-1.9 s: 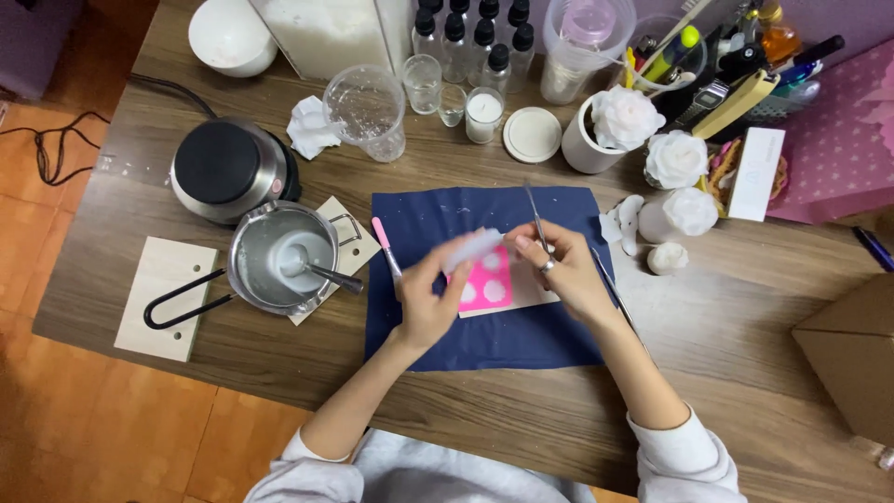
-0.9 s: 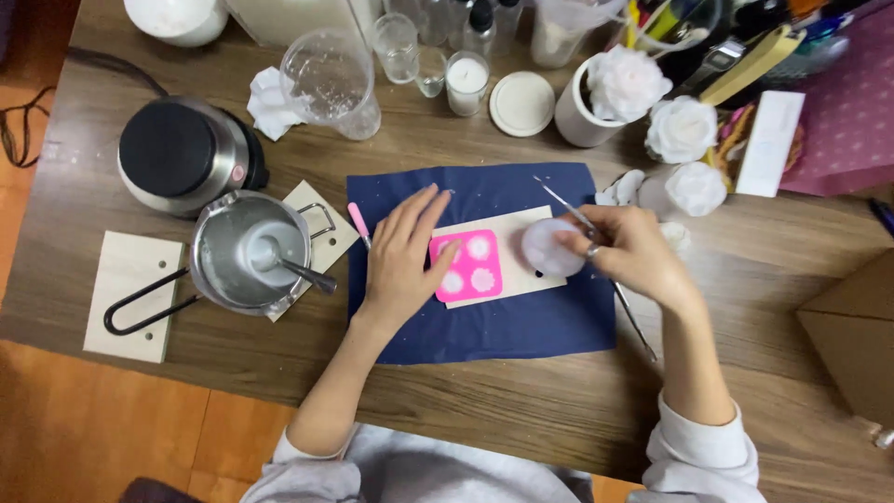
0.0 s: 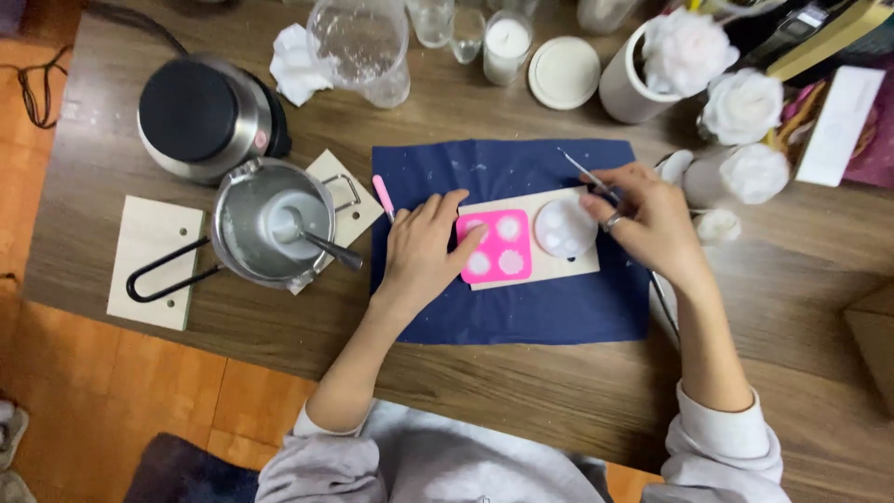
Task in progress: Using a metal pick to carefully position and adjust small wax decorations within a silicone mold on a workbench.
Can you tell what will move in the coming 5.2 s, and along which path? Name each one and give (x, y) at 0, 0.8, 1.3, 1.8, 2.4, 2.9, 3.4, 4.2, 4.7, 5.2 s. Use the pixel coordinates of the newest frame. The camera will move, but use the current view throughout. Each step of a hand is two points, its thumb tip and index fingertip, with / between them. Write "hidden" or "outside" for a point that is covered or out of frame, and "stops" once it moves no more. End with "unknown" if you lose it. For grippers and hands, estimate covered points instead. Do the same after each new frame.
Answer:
thin metal pick: (610, 194) (608, 213) (599, 220) (611, 239) (608, 241) (619, 253) (569, 297) (602, 299) stops
left hand: (480, 230)/(467, 196) (472, 225)/(466, 192) (475, 226)/(490, 216) (510, 241)/(519, 220) (515, 245)/(521, 216) (511, 244)/(517, 214) (485, 225)/(501, 206) (465, 276)/(447, 280) (470, 295)/(462, 277) (464, 281)/(464, 279)
right hand: (584, 203)/(587, 177) (577, 210)/(579, 203) (574, 222)/(574, 217) (583, 246)/(588, 237) (574, 243)/(582, 240) (596, 249)/(599, 247) (542, 294)/(549, 299) (519, 239)/(512, 209) (513, 295)/(492, 213) (507, 296)/(492, 211)

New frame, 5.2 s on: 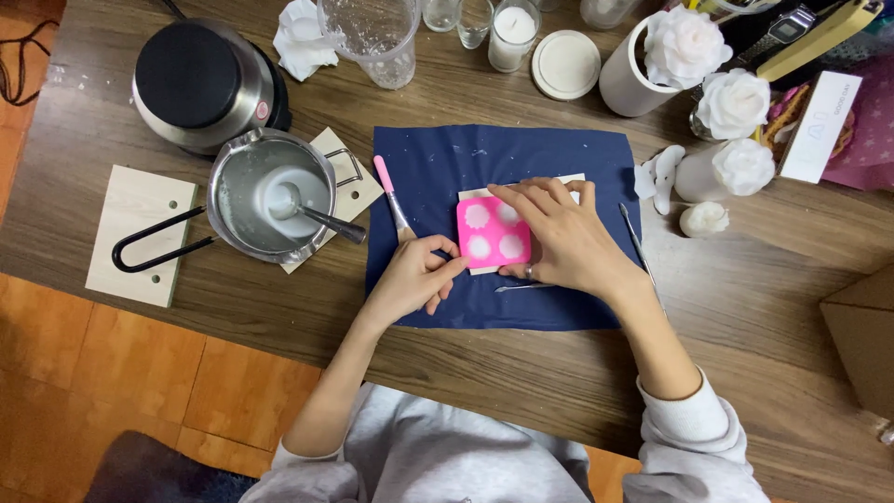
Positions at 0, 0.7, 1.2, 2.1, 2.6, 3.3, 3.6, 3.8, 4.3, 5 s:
right hand: (504, 279)/(493, 193) (497, 261)/(501, 238) (480, 266)/(483, 241) (477, 265)/(484, 238) (473, 270)/(482, 246) (475, 269)/(485, 249) (477, 268)/(486, 249) (476, 267)/(487, 251) (485, 312)/(495, 304) (525, 271)/(510, 264)

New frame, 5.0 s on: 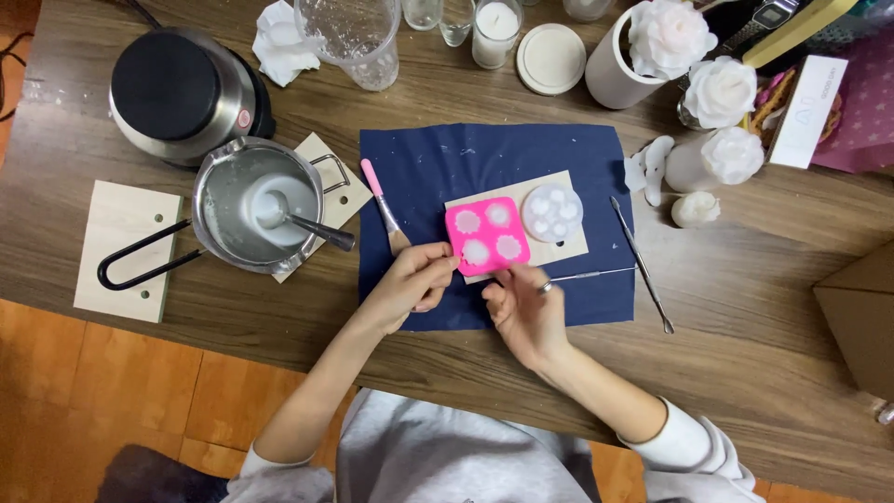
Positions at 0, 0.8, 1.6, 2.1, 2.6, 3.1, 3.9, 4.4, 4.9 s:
pink square silicone mold: (487, 235) (487, 241) (495, 183) (495, 184) (497, 183) (494, 181) (485, 185) (486, 184) (494, 171)
left hand: (452, 262)/(465, 263) (456, 277)/(466, 264) (463, 194)/(479, 187) (462, 199)/(479, 191) (463, 196)/(479, 190) (458, 196)/(472, 188) (466, 197)/(474, 185) (463, 196)/(475, 188) (482, 216)/(477, 179)
right hand: (516, 268)/(502, 262) (496, 278)/(499, 259) (494, 206)/(503, 179) (495, 214)/(500, 176) (498, 214)/(500, 182) (494, 213)/(500, 187) (495, 227)/(501, 162) (504, 231)/(515, 158) (511, 214)/(532, 145)

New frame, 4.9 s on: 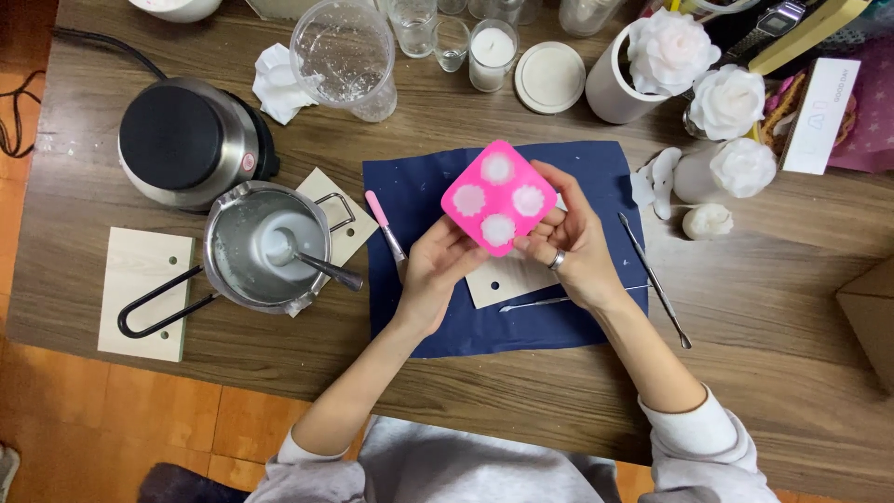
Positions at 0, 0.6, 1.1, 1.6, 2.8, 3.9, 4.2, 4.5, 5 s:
pink square silicone mold: (499, 198) (507, 206) (507, 207) (505, 208) (491, 203) (486, 212) (484, 213) (488, 214) (492, 214)
left hand: (489, 246)/(482, 206) (500, 256)/(495, 218) (496, 257)/(490, 210) (495, 257)/(486, 207) (491, 261)/(476, 219) (494, 261)/(473, 220) (495, 263)/(473, 219) (494, 263)/(476, 224) (498, 263)/(480, 229)
right hand: (519, 240)/(536, 169) (526, 230)/(538, 174) (529, 229)/(538, 174) (529, 229)/(538, 175) (491, 248)/(506, 221) (494, 247)/(510, 231) (495, 246)/(511, 231) (495, 249)/(515, 232) (496, 250)/(521, 234)

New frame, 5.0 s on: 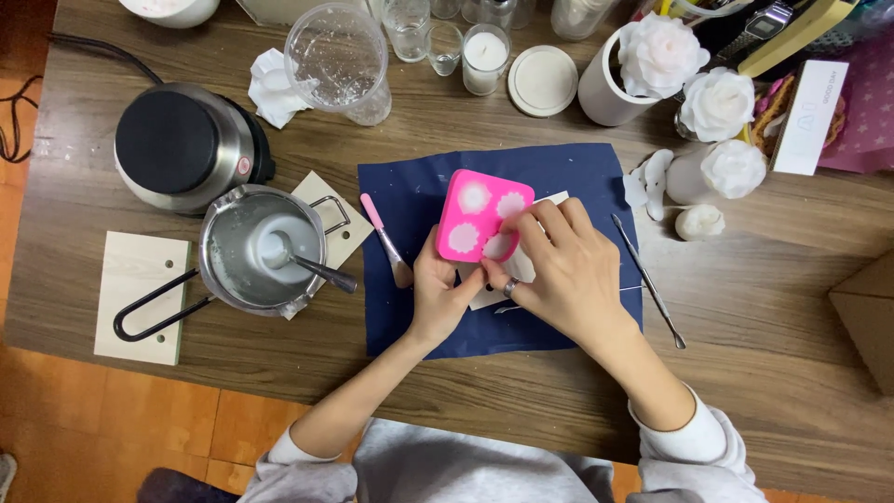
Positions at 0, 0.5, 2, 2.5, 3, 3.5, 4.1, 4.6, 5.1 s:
pink square silicone mold: (486, 217) (487, 217) (493, 222) (495, 222) (496, 223) (494, 224) (495, 230) stops
left hand: (493, 265)/(475, 231) (496, 270)/(476, 235) (492, 274)/(478, 248) (495, 275)/(480, 246) (498, 271)/(483, 245) (498, 277)/(483, 248) (503, 284)/(475, 238) (512, 291)/(464, 206) (498, 278)/(454, 207)
right hand: (490, 252)/(514, 236) (488, 256)/(512, 238) (496, 258)/(509, 253) (498, 260)/(505, 250) (499, 259)/(508, 251) (499, 262)/(508, 254) (507, 262)/(506, 254) (511, 277)/(510, 257) (510, 271)/(519, 249)

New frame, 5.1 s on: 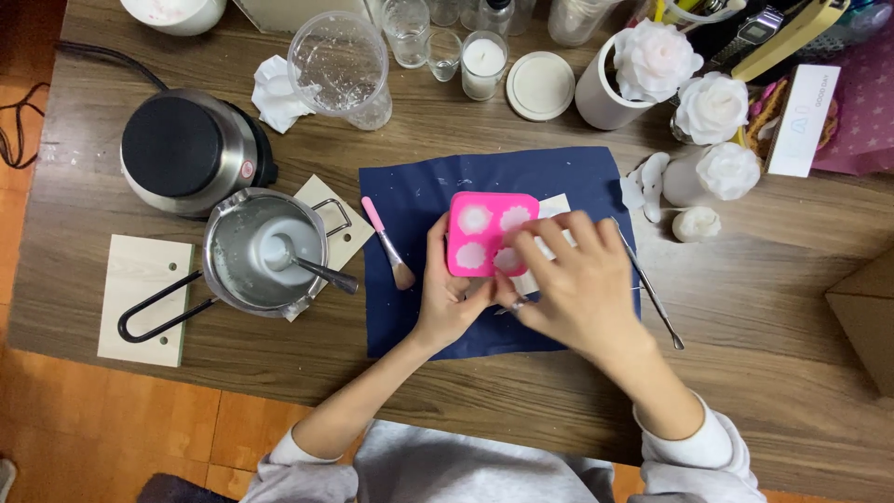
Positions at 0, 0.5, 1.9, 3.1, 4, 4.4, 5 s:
left hand: (497, 280)/(453, 209) (487, 269)/(444, 204) (484, 266)/(444, 203) (487, 267)/(453, 204) (489, 270)/(461, 205) (493, 278)/(462, 209) (494, 278)/(468, 210)
right hand: (509, 272)/(518, 250) (504, 262)/(510, 237) (498, 256)/(509, 235) (503, 267)/(517, 244) stops

